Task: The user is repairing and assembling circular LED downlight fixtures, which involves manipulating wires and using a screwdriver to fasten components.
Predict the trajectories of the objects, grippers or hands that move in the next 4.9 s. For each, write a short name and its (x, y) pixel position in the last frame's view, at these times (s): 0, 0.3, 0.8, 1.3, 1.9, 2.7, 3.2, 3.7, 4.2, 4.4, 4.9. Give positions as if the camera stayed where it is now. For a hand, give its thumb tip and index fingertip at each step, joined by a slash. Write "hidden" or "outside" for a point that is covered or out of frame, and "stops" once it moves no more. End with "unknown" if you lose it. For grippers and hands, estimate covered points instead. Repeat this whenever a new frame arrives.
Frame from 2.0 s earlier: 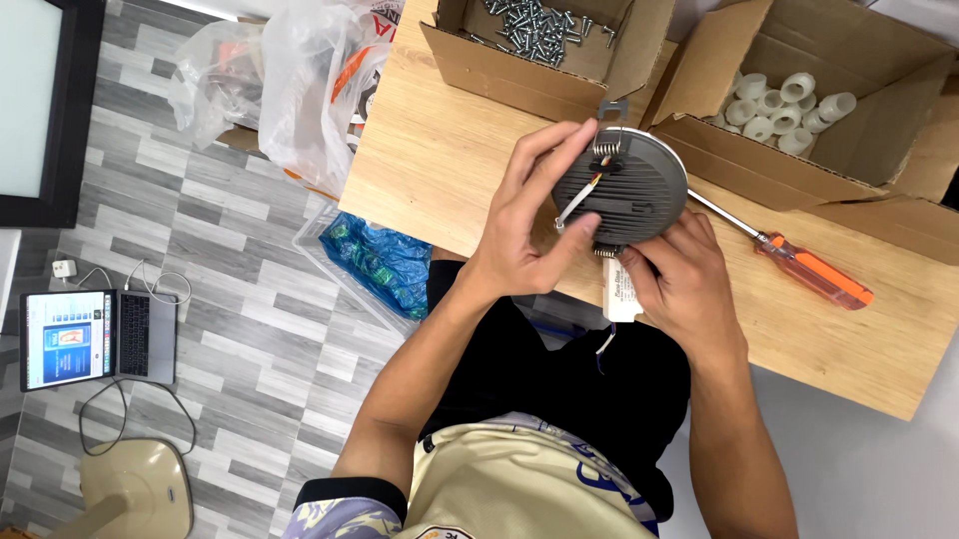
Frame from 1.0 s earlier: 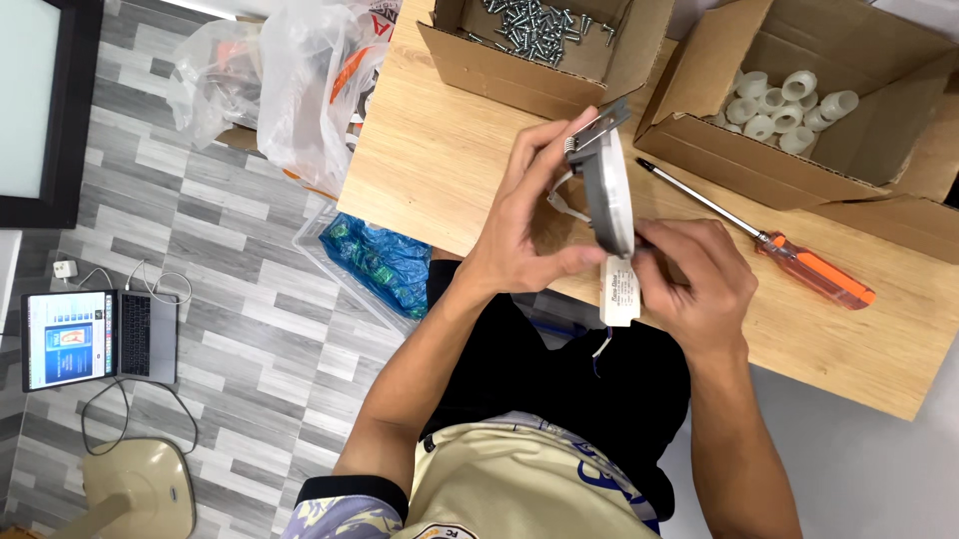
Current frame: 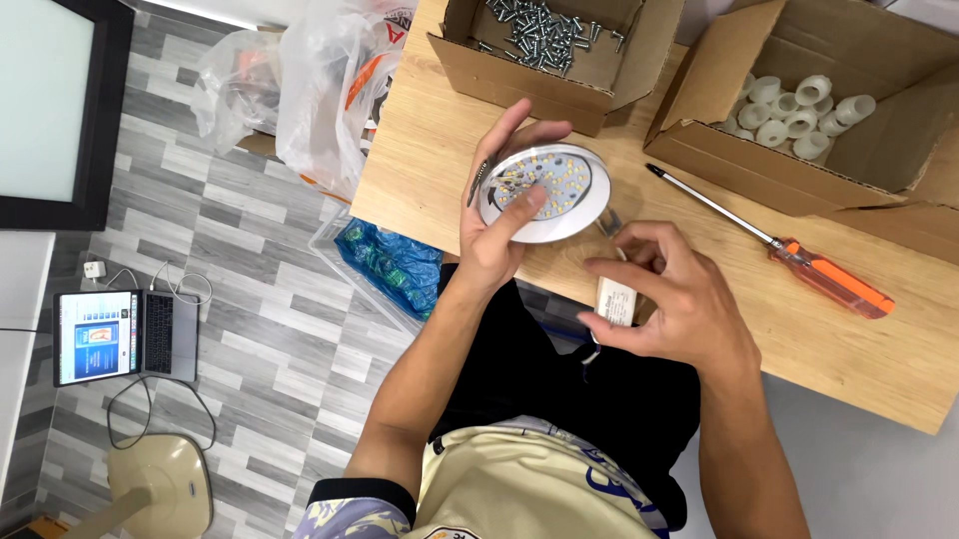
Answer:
white-rimmed LED downlight with dark finned back: (544, 193) (530, 175) (527, 179) (525, 191) (366, 167) (333, 134) outside outside outside outside outside
small white LED driver box: (616, 299) (626, 285) (632, 252) (625, 246) (453, 209) (373, 118) outside hidden hidden hidden outside
left hand: (539, 194)/(523, 111) (513, 165)/(509, 126) (489, 156)/(502, 130) (500, 165)/(502, 147) (328, 159)/(320, 123) (409, 185)/(289, 127) (411, 55)/outside outside outside outside outside
right hand: (583, 311)/(593, 269) (609, 277)/(598, 270) (608, 269)/(620, 238) (586, 271)/(623, 213) (449, 246)/(458, 198) (425, 220)/(403, 175) (475, 280)/(471, 250) (474, 279)/(474, 256) stops

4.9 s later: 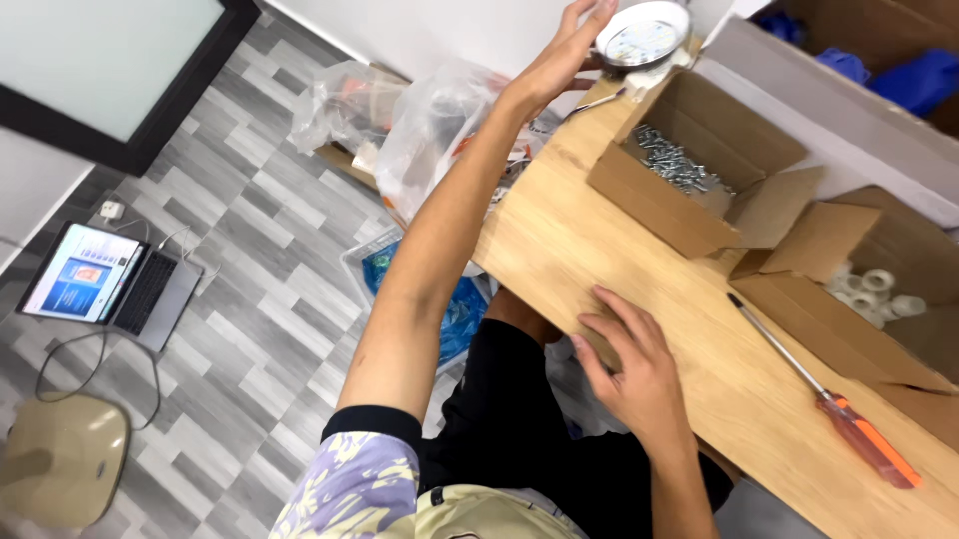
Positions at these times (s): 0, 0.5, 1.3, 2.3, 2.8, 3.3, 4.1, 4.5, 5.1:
gray LED downlight with orange clips: hidden hidden hidden (680, 103) outside outside outside outside outside
left hand: (607, 8)/(601, 3) (466, 159)/(473, 162) (490, 180)/(491, 161) (692, 158)/(685, 7) unknown
right hand: (578, 339)/(579, 323) (568, 325)/(572, 311) (568, 318)/(574, 309) (778, 273)/(786, 221) outside outside outside outside outside

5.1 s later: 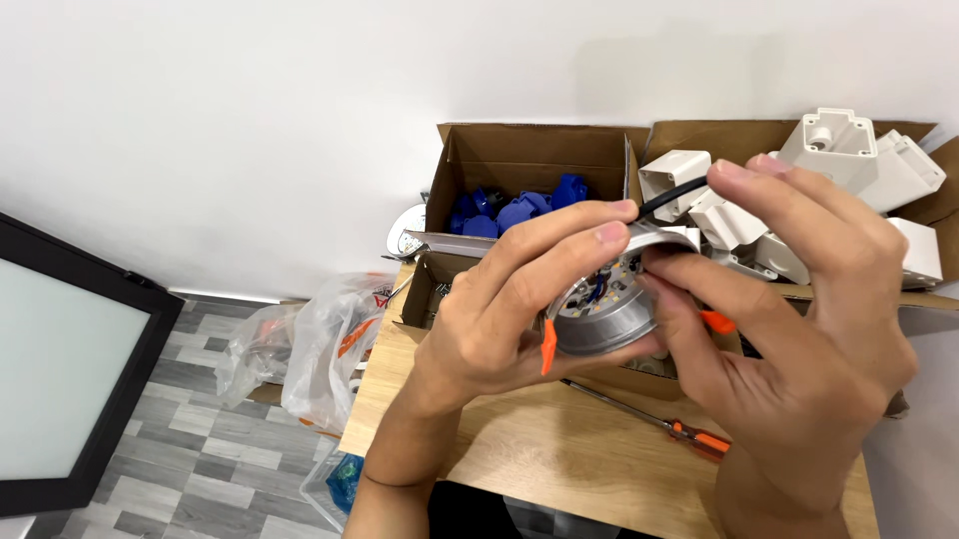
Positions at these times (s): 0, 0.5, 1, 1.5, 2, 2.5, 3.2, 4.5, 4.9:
gray LED downlight with orange clips: (611, 292) (613, 288) (630, 292) (618, 292) (586, 268) (563, 254) (566, 228) (594, 261) (625, 290)
left hand: (658, 329)/(609, 240) (653, 325)/(611, 227) (637, 307)/(639, 241) (657, 342)/(614, 237) (643, 344)/(548, 191) (615, 342)/(523, 182) (602, 282)/(553, 160) (544, 264)/(613, 215) (578, 260)/(656, 250)
right hand: (676, 246)/(651, 257) (652, 248)/(653, 247) (648, 267)/(642, 250) (666, 286)/(667, 260) (699, 306)/(714, 261) (727, 278)/(712, 249) (645, 269)/(647, 250) (622, 309)/(637, 303) (666, 299)/(685, 277)

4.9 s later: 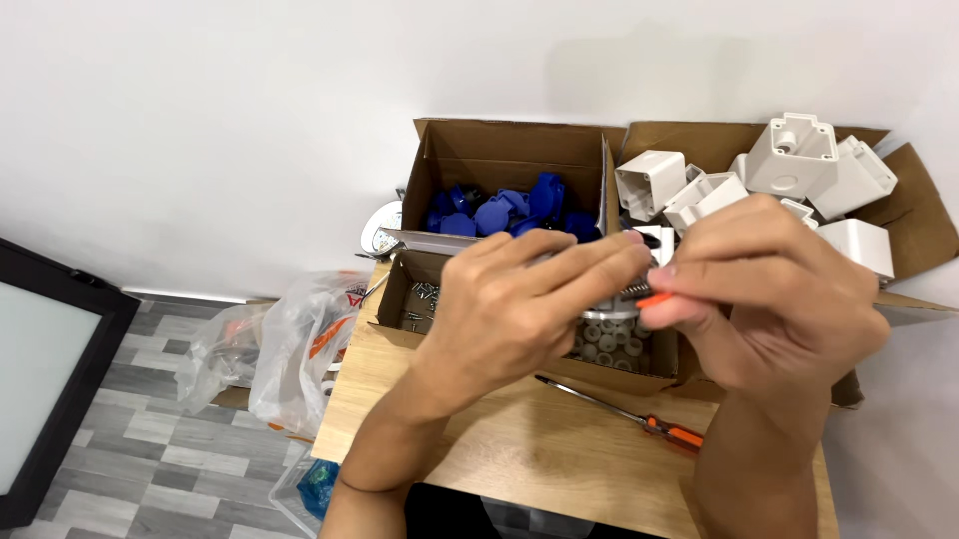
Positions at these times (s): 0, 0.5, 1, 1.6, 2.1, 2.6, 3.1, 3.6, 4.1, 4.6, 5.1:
gray LED downlight with orange clips: (604, 292) (581, 266) (612, 289) (621, 299) (598, 263) (556, 252) (554, 252) (546, 233) (535, 239) (538, 258) (539, 253)
left hand: (557, 261)/(634, 251) (520, 255)/(599, 230) (559, 265)/(641, 255) (633, 290)/(665, 278) (579, 257)/(585, 224) (552, 245)/(521, 163) (508, 225)/(538, 174) (502, 203)/(532, 160) (495, 202)/(532, 164) (494, 219)/(538, 180) (516, 278)/(540, 205)
right hand: (645, 300)/(663, 278) (587, 341)/(608, 324) (630, 364)/(658, 333) (661, 342)/(696, 311) (629, 335)/(676, 321) (645, 261)/(665, 259) (692, 252)/(671, 248) (653, 249)/(641, 247) (674, 250)/(655, 253) (694, 246)/(664, 252) (660, 240)/(642, 204)

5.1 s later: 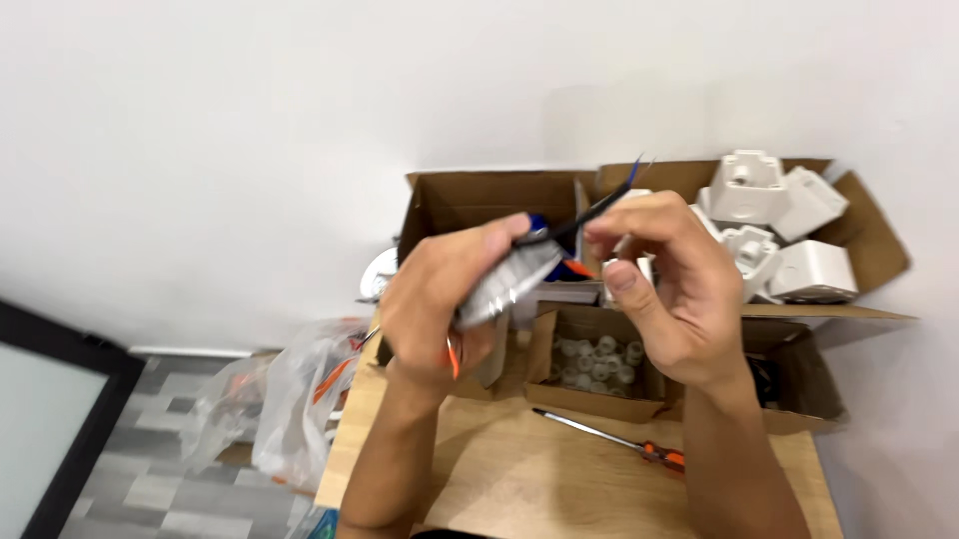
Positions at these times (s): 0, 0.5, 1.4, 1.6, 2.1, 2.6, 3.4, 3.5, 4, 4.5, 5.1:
gray LED downlight with orange clips: (506, 281) (569, 316) (526, 341) (516, 321) (507, 313) (484, 301) (488, 304) (488, 304) (491, 306) (478, 292) (476, 290)
left hand: (487, 303)/(505, 241) (565, 320)/(592, 306) (587, 330)/(582, 312) (586, 328)/(577, 314) (579, 315)/(573, 311) (554, 294)/(546, 296) (555, 295)/(550, 298) (555, 296)/(551, 299) (557, 297)/(553, 299) (562, 303)/(561, 298) (550, 306)/(568, 304)
right hand: (616, 265)/(601, 235) (665, 261)/(641, 265) (599, 322)/(603, 296) (615, 306)/(627, 291) (612, 302)/(652, 273) (617, 284)/(635, 283) (643, 267)/(641, 275) (643, 268)/(641, 275) (648, 277)/(640, 275) (627, 265)/(636, 253) (629, 264)/(623, 274)

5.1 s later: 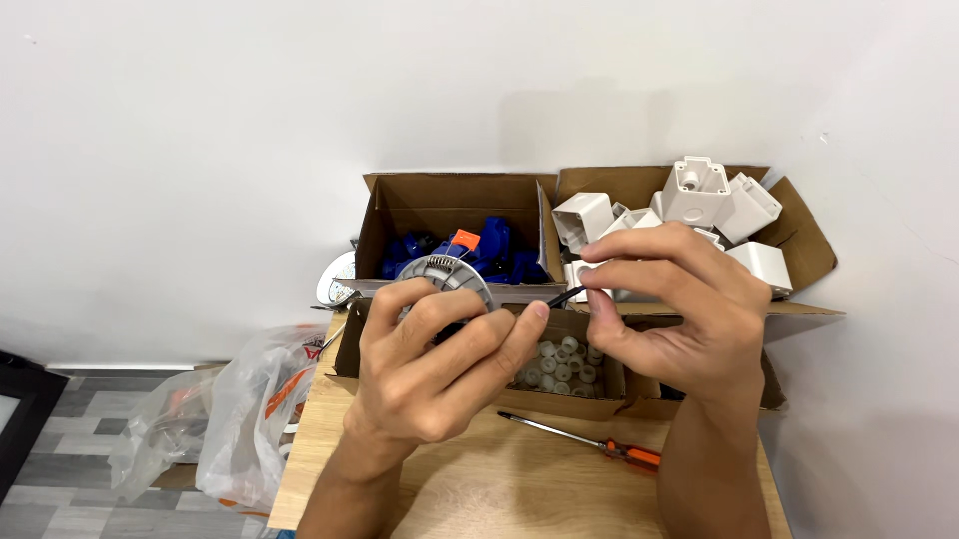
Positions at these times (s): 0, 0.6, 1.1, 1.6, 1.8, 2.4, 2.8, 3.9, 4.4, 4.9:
gray LED downlight with orange clips: (442, 299) (441, 297) (455, 298) (523, 359) (523, 357) (556, 356) (551, 376) (530, 309) (529, 307) (529, 315)
left hand: (519, 315)/(536, 312) (514, 309)/(532, 309) (535, 311)/(536, 308) (492, 288)/(489, 270) (459, 282)/(455, 273) (508, 440)/(506, 274) (531, 483)/(505, 312) (511, 372)/(467, 309) (514, 360)/(472, 311) (510, 382)/(458, 310)
right hand: (594, 270)/(589, 280) (608, 264)/(606, 274) (614, 261)/(614, 266) (579, 336)/(530, 297) (570, 404)/(528, 308) (620, 354)/(593, 340) (617, 377)/(617, 347) (533, 416)/(547, 341) (529, 403)/(529, 351) (553, 420)/(545, 365)

